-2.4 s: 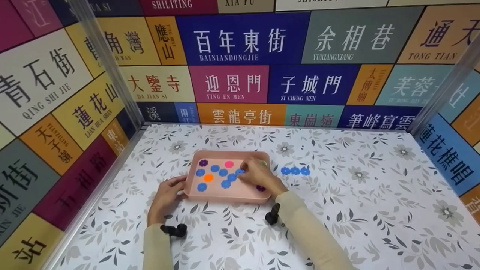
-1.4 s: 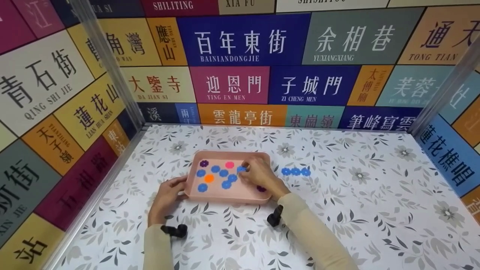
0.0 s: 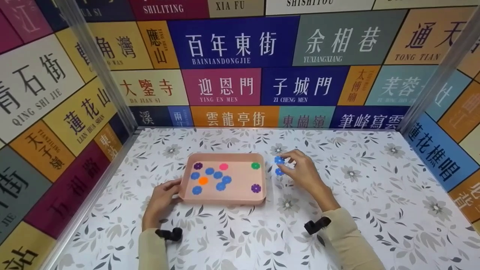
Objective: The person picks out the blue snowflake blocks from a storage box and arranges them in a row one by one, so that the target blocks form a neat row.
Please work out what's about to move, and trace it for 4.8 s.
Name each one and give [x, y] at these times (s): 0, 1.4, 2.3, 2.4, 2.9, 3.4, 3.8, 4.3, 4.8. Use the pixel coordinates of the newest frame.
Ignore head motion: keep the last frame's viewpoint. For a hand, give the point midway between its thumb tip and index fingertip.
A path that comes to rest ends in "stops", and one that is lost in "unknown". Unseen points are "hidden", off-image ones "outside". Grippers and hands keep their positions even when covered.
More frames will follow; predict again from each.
blue snowflake block: [280, 160] [309, 169] stops
right hand: [283, 158] [315, 167] [314, 169] [314, 169] [314, 168] [311, 159] [299, 159] [287, 161] [273, 167]

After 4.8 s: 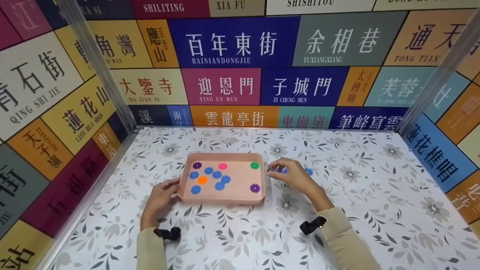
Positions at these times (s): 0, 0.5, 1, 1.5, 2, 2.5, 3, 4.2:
right hand: [272, 167] [259, 172] [245, 171] [233, 174] [230, 175] [231, 176] [231, 176] [232, 180]

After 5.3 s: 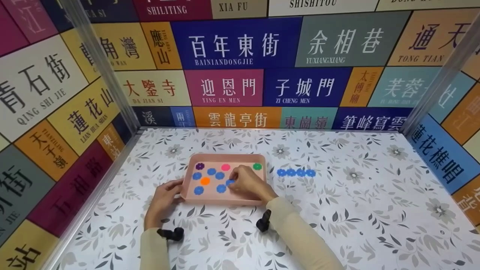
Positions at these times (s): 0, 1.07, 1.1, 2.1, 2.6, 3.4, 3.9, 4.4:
blue snowflake block: [230, 183] [236, 178] [237, 178] [272, 164] [297, 155] [320, 162] [321, 168] [321, 171]
right hand: [234, 181] [240, 177] [241, 177] [276, 162] [301, 152] [324, 160] [325, 167] [325, 170]

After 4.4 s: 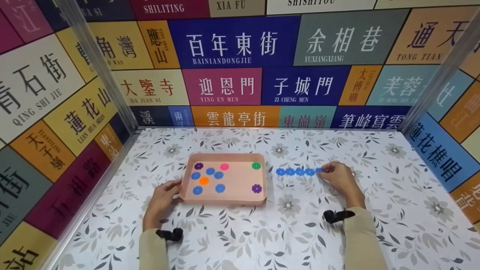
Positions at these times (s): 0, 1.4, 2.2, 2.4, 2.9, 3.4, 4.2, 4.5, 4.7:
right hand: [324, 169] [319, 151] [292, 149] [283, 151] [256, 162] [236, 170] [225, 182] stops

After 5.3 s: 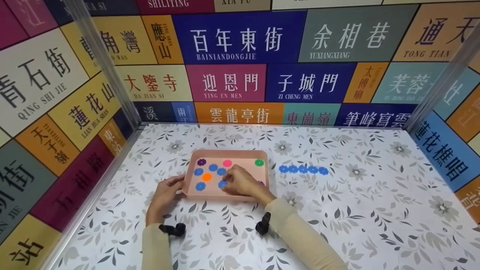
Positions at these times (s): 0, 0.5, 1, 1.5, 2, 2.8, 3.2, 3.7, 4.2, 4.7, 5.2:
blue snowflake block: [223, 184] [223, 185] [224, 184] [227, 181] [236, 176] [265, 165] [285, 160] [308, 159] [325, 161] [333, 166] [333, 170]
right hand: [227, 181] [228, 182] [230, 181] [230, 178] [242, 174] [270, 163] [291, 158] [314, 157] [331, 158] [338, 164] [339, 169]

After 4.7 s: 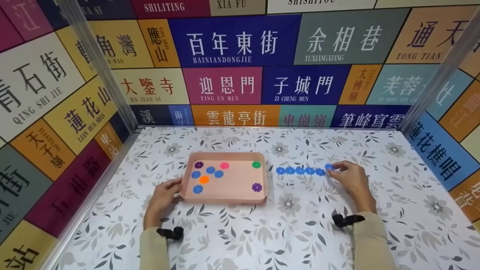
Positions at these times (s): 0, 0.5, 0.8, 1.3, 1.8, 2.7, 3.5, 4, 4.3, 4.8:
right hand: [334, 165] [335, 170] [335, 170] [335, 169] [331, 155] [290, 158] [258, 158] [239, 165] [229, 167] [223, 170]

